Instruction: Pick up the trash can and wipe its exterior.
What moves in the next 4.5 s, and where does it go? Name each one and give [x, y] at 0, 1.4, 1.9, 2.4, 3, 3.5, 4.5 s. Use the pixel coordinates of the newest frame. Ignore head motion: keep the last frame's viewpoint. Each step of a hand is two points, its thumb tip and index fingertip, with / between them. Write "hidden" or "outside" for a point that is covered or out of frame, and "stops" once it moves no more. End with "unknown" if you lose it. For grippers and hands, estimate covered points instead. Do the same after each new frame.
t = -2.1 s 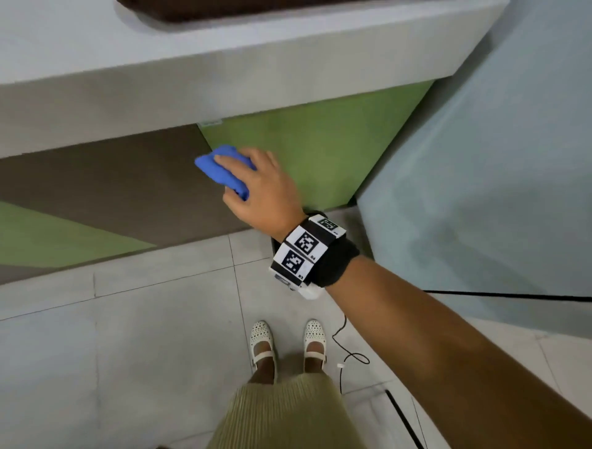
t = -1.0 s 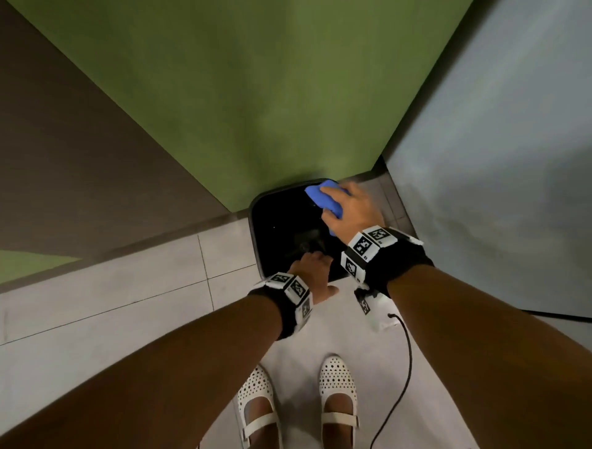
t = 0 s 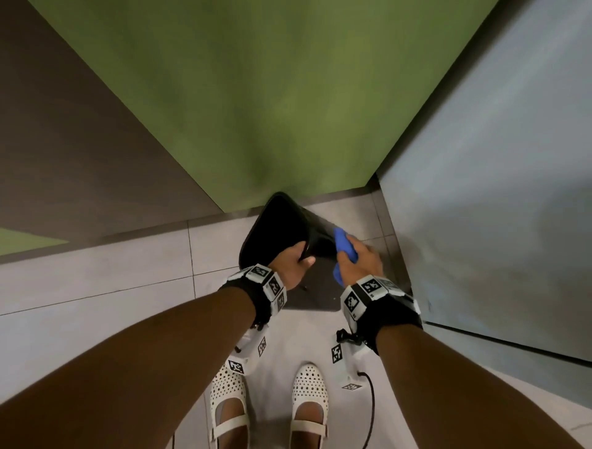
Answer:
blue cloth: [343, 251] [298, 259] [293, 259] [331, 257] [325, 264] [278, 262] [306, 269]
black plastic trash can: [294, 248] [301, 263] [308, 266] [297, 268] [290, 269] [293, 268] [287, 263]
left hand: [312, 256]/[308, 246] [260, 239]/[269, 256] [260, 246]/[264, 256] [258, 250]/[260, 259] [255, 253]/[262, 272] [247, 253]/[252, 261] [246, 243]/[257, 250]
right hand: [335, 249]/[339, 235] [296, 252]/[305, 238] [265, 257]/[268, 241] [324, 255]/[334, 241] [322, 263]/[325, 245] [262, 271]/[263, 250] [285, 277]/[292, 265]

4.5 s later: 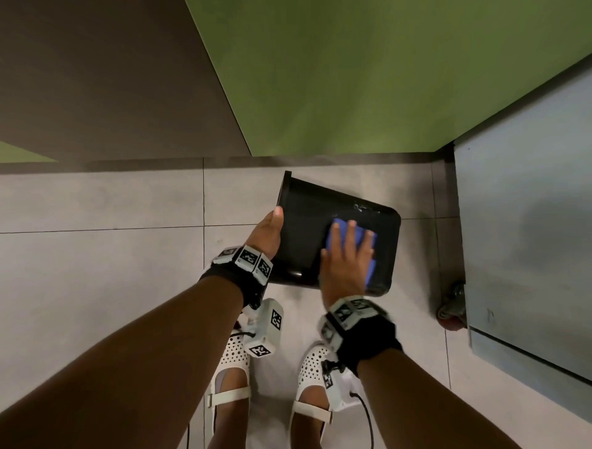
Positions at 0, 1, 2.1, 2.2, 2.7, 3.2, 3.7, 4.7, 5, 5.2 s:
blue cloth: [351, 246] [308, 220] [376, 232] [384, 241] [332, 266] [310, 286] [367, 234] [338, 221] [370, 234] [349, 229]
black plastic trash can: [333, 237] [333, 235] [326, 234] [326, 237] [248, 248] [263, 244] [329, 203] [334, 217] [331, 214] [335, 217]
left hand: [281, 201]/[291, 211] [283, 206]/[299, 208] [294, 205]/[305, 207] [300, 203]/[304, 211] [325, 210]/[326, 234] [278, 196]/[276, 210] [296, 155]/[319, 187] [297, 173]/[294, 189] [290, 181]/[292, 193] [286, 186]/[283, 194]
right hand: [323, 252]/[330, 237] [296, 223]/[297, 194] [373, 225]/[390, 209] [385, 236]/[405, 227] [327, 258]/[337, 256] [324, 260]/[313, 274] [348, 231]/[357, 223] [310, 219]/[310, 203] [366, 218]/[377, 202] [325, 230]/[354, 209]

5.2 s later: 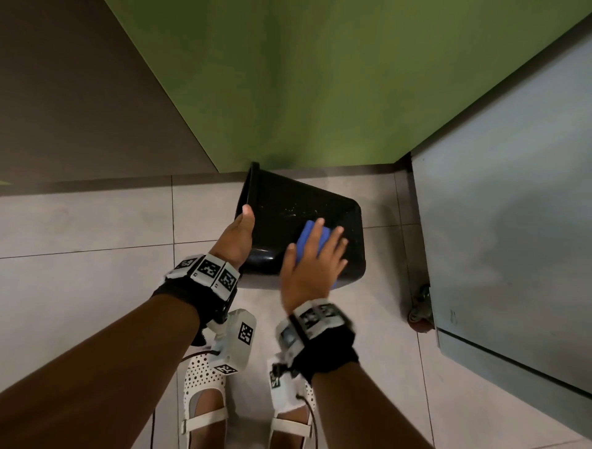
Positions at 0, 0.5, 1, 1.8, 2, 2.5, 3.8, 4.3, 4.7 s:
blue cloth: [313, 241] [337, 233] [297, 240] [283, 229] [322, 224] [336, 235] [282, 231] [363, 257] [369, 257]
black plastic trash can: [300, 230] [292, 227] [298, 231] [299, 228] [294, 228] [299, 236] [303, 259] [301, 246] [308, 248]
left hand: [248, 202]/[249, 209] [250, 207]/[253, 208] [251, 209]/[265, 212] [265, 205]/[282, 209] [260, 215]/[272, 213] [280, 187]/[290, 214] [254, 207]/[269, 216] [269, 207]/[272, 243] [275, 195]/[287, 213]
right hand: [289, 242]/[317, 221] [330, 225]/[343, 205] [273, 236]/[293, 217] [272, 223]/[277, 196] [321, 213]/[333, 193] [335, 226]/[340, 207] [275, 229]/[281, 206] [374, 239]/[386, 229] [377, 245]/[394, 235]

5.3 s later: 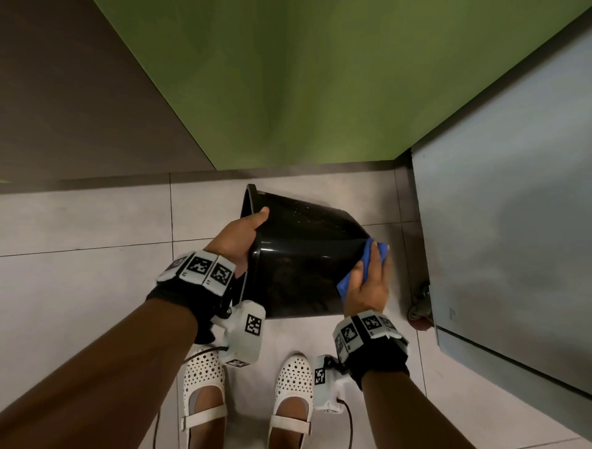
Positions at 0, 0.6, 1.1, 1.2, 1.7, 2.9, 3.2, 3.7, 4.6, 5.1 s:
blue cloth: [364, 265] [276, 238] [343, 242] [325, 249] [339, 239] [271, 253] [322, 241] [320, 263] [350, 233] [299, 242]
black plastic trash can: [303, 254] [308, 243] [298, 247] [299, 248] [291, 252] [294, 250] [293, 247] [290, 269] [302, 257] [310, 256]
left hand: [271, 205]/[278, 222] [251, 216]/[267, 234] [245, 224]/[254, 243] [243, 225]/[253, 243] [238, 230]/[254, 245] [234, 241]/[250, 249] [232, 239]/[249, 247] [241, 218]/[228, 219] [247, 200]/[254, 209] [250, 201]/[258, 217]
right hand: [360, 263]/[377, 241] [265, 235]/[268, 215] [336, 242]/[342, 224] [305, 247]/[311, 224] [337, 232]/[341, 216] [258, 259]/[262, 228] [313, 234]/[325, 212] [303, 260]/[317, 235] [348, 221]/[358, 205] [284, 243]/[289, 216]

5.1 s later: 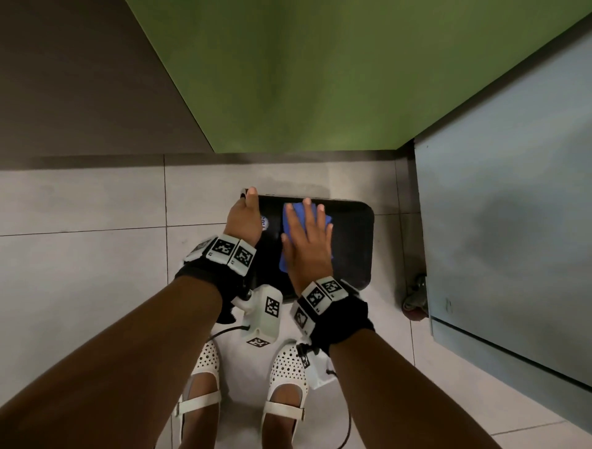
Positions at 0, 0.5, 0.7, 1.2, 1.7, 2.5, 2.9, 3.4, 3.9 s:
blue cloth: [301, 230] [357, 230] [309, 218] [358, 231] [333, 252] [341, 230] [283, 206] [283, 222] [356, 237]
black plastic trash can: [311, 244] [300, 232] [310, 232] [302, 230] stops
left hand: [251, 185]/[259, 203] [249, 184]/[272, 195] [253, 185]/[273, 189] [269, 201]/[277, 218] [261, 183]/[273, 203] [261, 199]/[268, 214] [251, 202]/[268, 214] [252, 199]/[266, 211] [251, 203]/[261, 211]
right hand: [286, 230]/[291, 202] [354, 221]/[374, 202] [285, 218]/[291, 190] [364, 214]/[366, 205] [329, 246]/[340, 225] [336, 222]/[350, 204] [263, 208]/[268, 186] [250, 242]/[263, 203] [354, 227]/[364, 209]

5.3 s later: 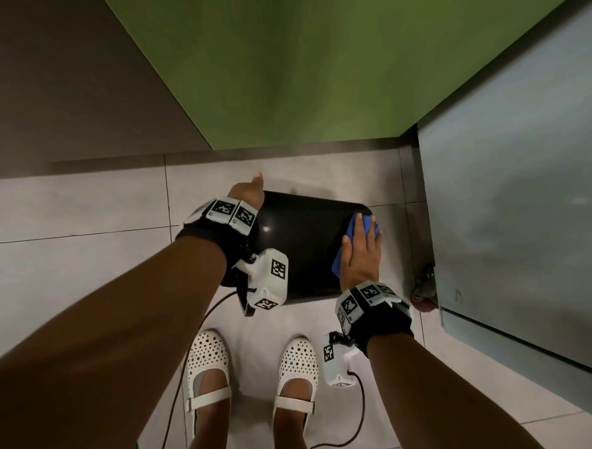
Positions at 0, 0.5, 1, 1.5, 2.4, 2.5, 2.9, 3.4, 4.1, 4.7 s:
blue cloth: [352, 241] [285, 202] [352, 227] [315, 215] [378, 200] [387, 207] [392, 216] [356, 234] [313, 195] [294, 180]
black plastic trash can: [305, 248] [310, 234] [294, 240] [296, 243] [294, 220] [302, 217] [317, 217] [315, 223] [311, 223] [317, 224]
left hand: [258, 167]/[250, 193] [257, 179]/[271, 202] [242, 189]/[260, 213] [246, 204]/[261, 221] [218, 198]/[243, 214] [223, 201]/[247, 208] [240, 216]/[250, 226] [251, 214]/[268, 223] [268, 216]/[261, 204] [273, 204]/[265, 196]
right hand: [347, 235]/[360, 212] [269, 205]/[268, 184] [348, 218]/[367, 203] [310, 208]/[311, 190] [396, 164]/[385, 168] [408, 173]/[397, 181] [418, 188]/[414, 201] [367, 213]/[376, 206] [307, 185]/[308, 164] [281, 179]/[281, 155]

